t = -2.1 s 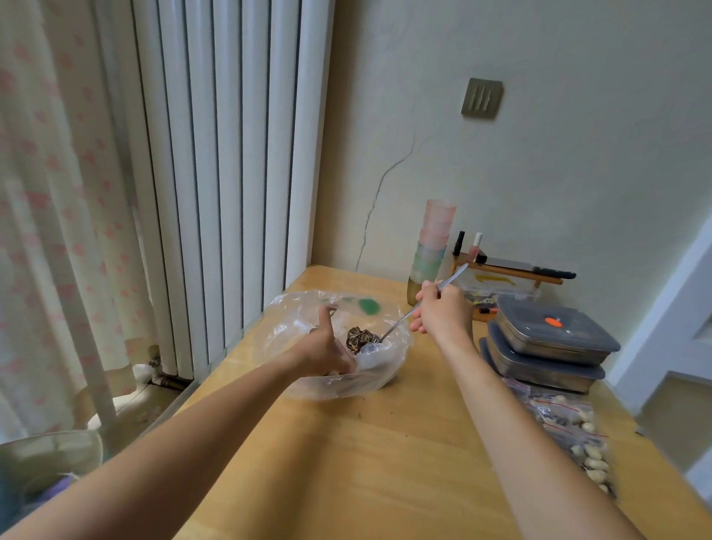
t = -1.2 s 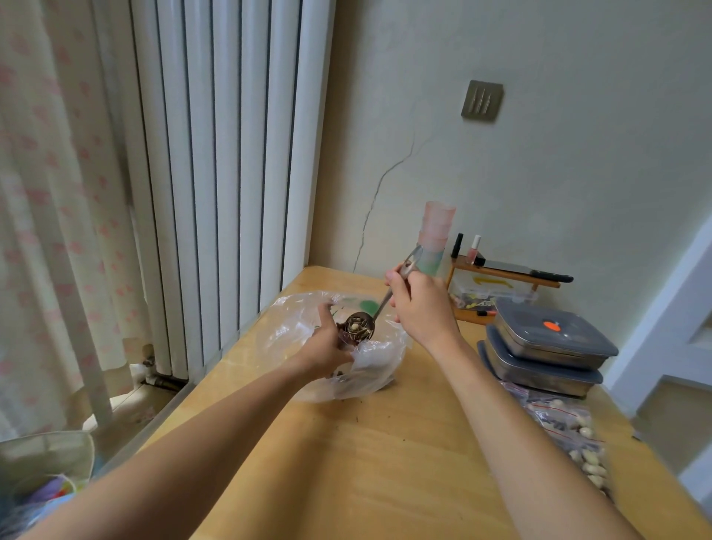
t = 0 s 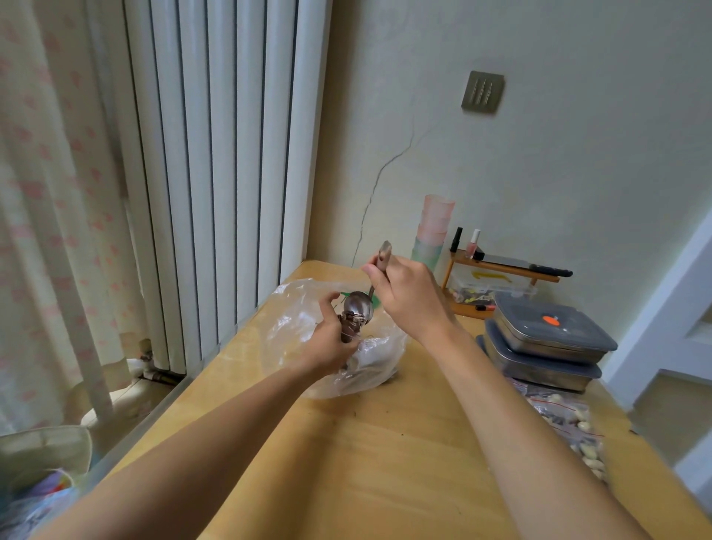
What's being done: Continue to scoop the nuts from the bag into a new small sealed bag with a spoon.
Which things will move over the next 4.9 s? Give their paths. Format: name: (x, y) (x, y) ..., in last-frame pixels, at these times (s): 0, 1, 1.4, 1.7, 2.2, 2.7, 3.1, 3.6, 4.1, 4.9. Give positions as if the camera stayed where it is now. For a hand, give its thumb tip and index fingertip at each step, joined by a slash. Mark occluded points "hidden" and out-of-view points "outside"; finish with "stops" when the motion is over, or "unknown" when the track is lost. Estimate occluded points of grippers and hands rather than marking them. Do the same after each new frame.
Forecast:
long metal spoon: (370, 291) (386, 299) (402, 319) (406, 333) (398, 331) (396, 332) (402, 335) (402, 332) (412, 337) (409, 325)
large clear plastic bag with green print: (334, 338) (334, 338) (344, 342) (342, 349) (336, 338) (335, 344) (335, 344) (347, 346) (353, 342) (346, 342)
small zip bag with red strip: (348, 332) (343, 339) (331, 339) (324, 343) hidden hidden hidden hidden hidden (328, 343)
left hand: (354, 340)/(339, 297) (344, 349)/(334, 295) (331, 347)/(324, 341) (334, 353)/(316, 350) (326, 351)/(331, 355) (320, 363)/(328, 364) (318, 355)/(320, 349) (331, 366)/(332, 361) (344, 342)/(334, 341) (321, 350)/(321, 357)
right hand: (367, 262)/(373, 268) (391, 261)/(396, 285) (404, 278)/(410, 290) (411, 290)/(415, 307) (392, 301)/(393, 317) (388, 303)/(392, 320) (401, 301)/(405, 325) (404, 298)/(404, 318) (431, 309)/(424, 324) (441, 298)/(425, 313)

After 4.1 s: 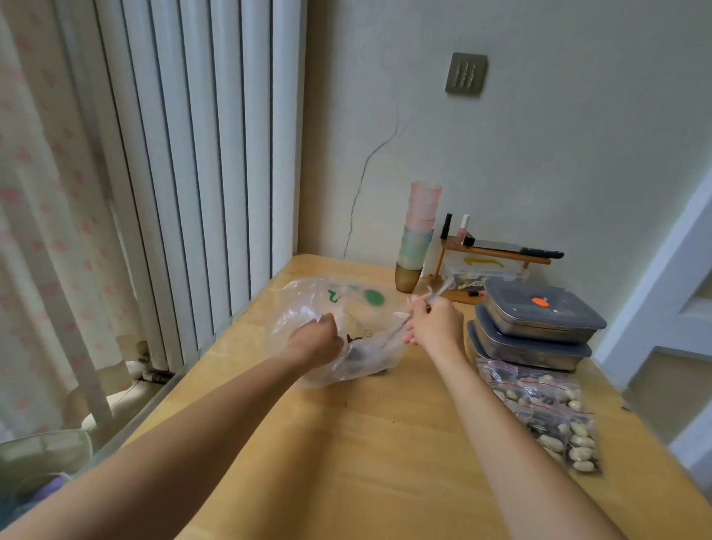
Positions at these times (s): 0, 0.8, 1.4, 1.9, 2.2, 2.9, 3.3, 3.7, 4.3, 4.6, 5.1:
long metal spoon: (400, 325) (398, 313) (388, 308) (364, 289) (341, 295) (380, 310) (372, 338) (366, 344) (352, 350) (345, 352) (345, 352)
large clear plastic bag with green print: (337, 332) (331, 332) (323, 337) stops
small zip bag with red strip: hidden (319, 335) (325, 340) (332, 332) (328, 332) (319, 341) (318, 337) (335, 348) (338, 354) (337, 343) (364, 334)
left hand: (333, 334)/(324, 333) (311, 342)/(310, 349) (326, 346)/(319, 324) (339, 339)/(326, 298) (343, 334)/(319, 298) (322, 316)/(317, 308) (322, 310)/(321, 301) (327, 318)/(336, 308) (318, 288)/(351, 315) (333, 324)/(333, 326) (360, 307)/(358, 312)
right hand: (419, 296)/(412, 312) (427, 285)/(413, 300) (412, 280)/(401, 296) (365, 256)/(366, 275) (331, 269)/(339, 271) (401, 275)/(393, 292) (390, 325)/(384, 334) (370, 339)/(374, 365) (328, 350)/(334, 341) (356, 329)/(340, 327) (370, 307)/(368, 311)

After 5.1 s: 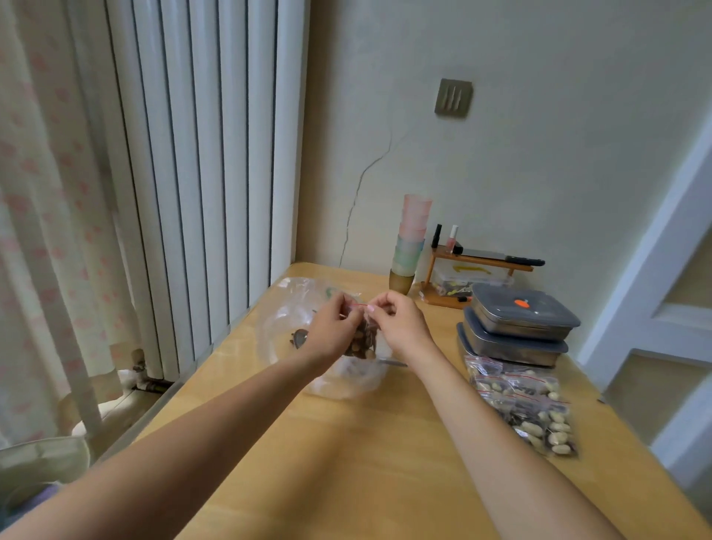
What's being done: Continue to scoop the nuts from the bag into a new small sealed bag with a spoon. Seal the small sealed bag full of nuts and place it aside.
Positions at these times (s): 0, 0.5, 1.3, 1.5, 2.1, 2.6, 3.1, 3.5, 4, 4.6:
small zip bag with red strip: (362, 334) (476, 394) (525, 430) stops
small zip bag with red strip: hidden hidden hidden hidden hidden (387, 311) (339, 326) (335, 327) (330, 325) (324, 329)
left hand: (360, 307)/(358, 312) (468, 367)/(461, 368) (455, 380)/(452, 365) (368, 348)/(370, 335) (328, 341)/(328, 326) (327, 341)/(326, 339) (322, 299)/(339, 325) (330, 319)/(331, 325) (333, 311)/(317, 326) (336, 335)/(317, 328)
right hand: (369, 307)/(367, 310) (475, 366)/(471, 364) (503, 361)/(498, 361) (419, 357)/(416, 349) (397, 324)/(386, 315) (398, 308)/(391, 312) (355, 322)/(349, 333) (357, 310)/(349, 308) (335, 313)/(337, 308) (338, 326)/(327, 325)

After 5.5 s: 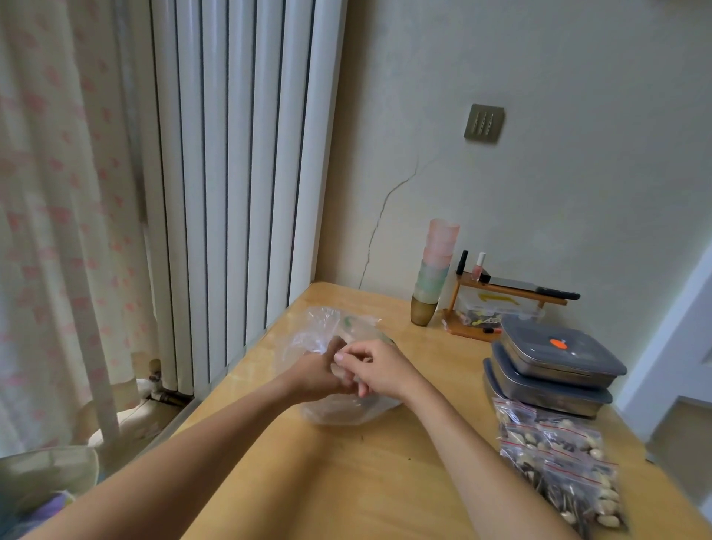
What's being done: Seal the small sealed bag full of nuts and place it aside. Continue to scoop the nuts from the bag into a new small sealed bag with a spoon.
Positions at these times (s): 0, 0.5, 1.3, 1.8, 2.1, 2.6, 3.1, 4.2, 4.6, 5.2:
long metal spoon: (374, 384) (381, 385) (378, 348) (391, 345) (403, 338) (404, 353) (396, 346) (392, 350) (405, 353) (403, 358)
large clear plastic bag with green print: (337, 367) (337, 367) (337, 359) (336, 356) (336, 337) (336, 364) (331, 361) (355, 338) (351, 350) (344, 362)
small zip bag with red strip: (340, 369) (331, 369) (326, 359) (323, 355) (323, 329) (324, 369) (308, 361) (333, 355) (342, 353) (335, 353)
left hand: (359, 386)/(345, 349) (337, 382)/(328, 372) (327, 365)/(328, 363) (306, 353)/(303, 352) (306, 319)/(294, 312) (310, 364)/(305, 368) (302, 364)/(301, 368) (335, 299)/(343, 308) (323, 352)/(329, 350) (319, 351)/(320, 354)
right hand: (339, 353)/(336, 366) (412, 401)/(421, 395) (395, 325)/(383, 340) (396, 317)/(393, 329) (403, 312)/(403, 316) (409, 322)/(408, 337) (403, 320)/(399, 342) (397, 324)/(392, 332) (410, 325)/(411, 340) (408, 324)/(410, 347)

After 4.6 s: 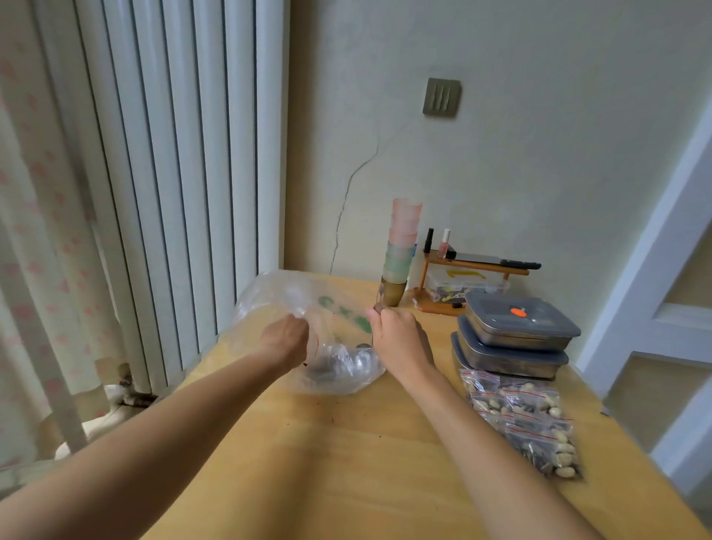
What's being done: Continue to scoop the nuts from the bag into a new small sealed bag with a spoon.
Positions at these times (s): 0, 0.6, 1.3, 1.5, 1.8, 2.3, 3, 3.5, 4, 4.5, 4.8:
long metal spoon: (372, 334) (369, 340) (382, 347) (380, 345) (366, 338) (362, 342) (357, 342) (371, 347) (374, 337) (367, 338) (366, 338)
large clear plastic bag with green print: (315, 336) (309, 348) (327, 342) (316, 345) (308, 357) (316, 341) (305, 360) (308, 344) (295, 350) (299, 335) (284, 343)
small zip bag with red strip: (309, 340) (303, 341) (330, 326) (316, 342) (307, 362) (314, 320) (305, 359) (310, 335) (297, 338) (306, 327) (287, 349)
left hand: (289, 341)/(296, 338) (286, 339)/(288, 343) (318, 325)/(328, 321) (305, 350)/(305, 333) (291, 373)/(289, 374) (302, 321)/(305, 300) (282, 365)/(294, 364) (295, 336)/(295, 323) (280, 349)/(284, 340) (294, 335)/(300, 333) (270, 349)/(275, 351)
right hand: (373, 306)/(376, 320) (371, 305)/(375, 328) (404, 324)/(392, 337) (401, 323)/(390, 334) (383, 310)/(374, 330) (381, 315)/(371, 334) (375, 313)/(367, 333) (395, 327)/(379, 343) (402, 317)/(385, 332) (390, 315)/(376, 333) (395, 312)/(378, 330)

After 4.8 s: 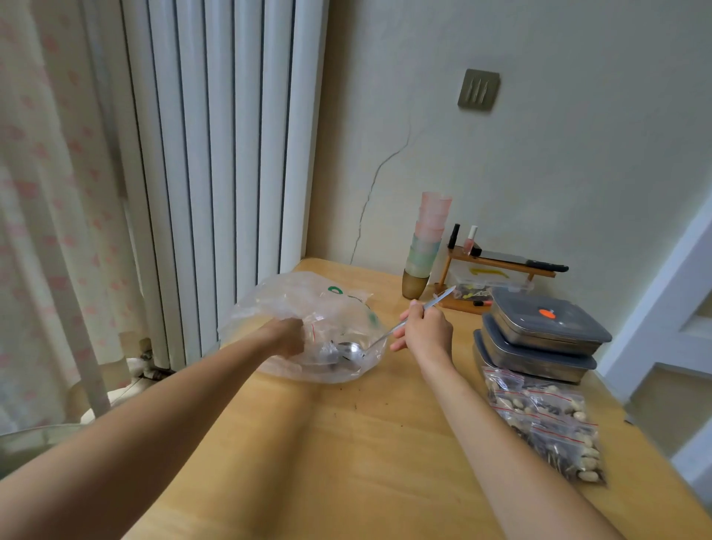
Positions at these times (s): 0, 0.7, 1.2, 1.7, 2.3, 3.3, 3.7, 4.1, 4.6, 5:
long metal spoon: (393, 328) (390, 313) (378, 306) (378, 314) (391, 302) (332, 291) (326, 290) (330, 282) (367, 311) (382, 330)
small zip bag with red strip: (311, 334) (317, 337) (301, 336) (308, 321) (303, 325) (314, 329) (309, 326) (309, 324) (313, 343) (327, 342)
left hand: (296, 333)/(300, 335) (336, 346)/(319, 334) (295, 328)/(293, 321) (327, 330)/(305, 329) (290, 322)/(300, 323) (345, 333)/(320, 325) (338, 323)/(310, 330) (324, 322)/(308, 326) (309, 341)/(310, 344) (334, 343)/(316, 341)
right hand: (423, 305)/(405, 321) (427, 290)/(403, 305) (408, 281)/(389, 299) (405, 286)/(386, 307) (428, 277)/(404, 293) (328, 275)/(333, 277) (327, 278)/(332, 281) (336, 269)/(340, 274) (377, 275)/(377, 300) (392, 297)/(386, 319)

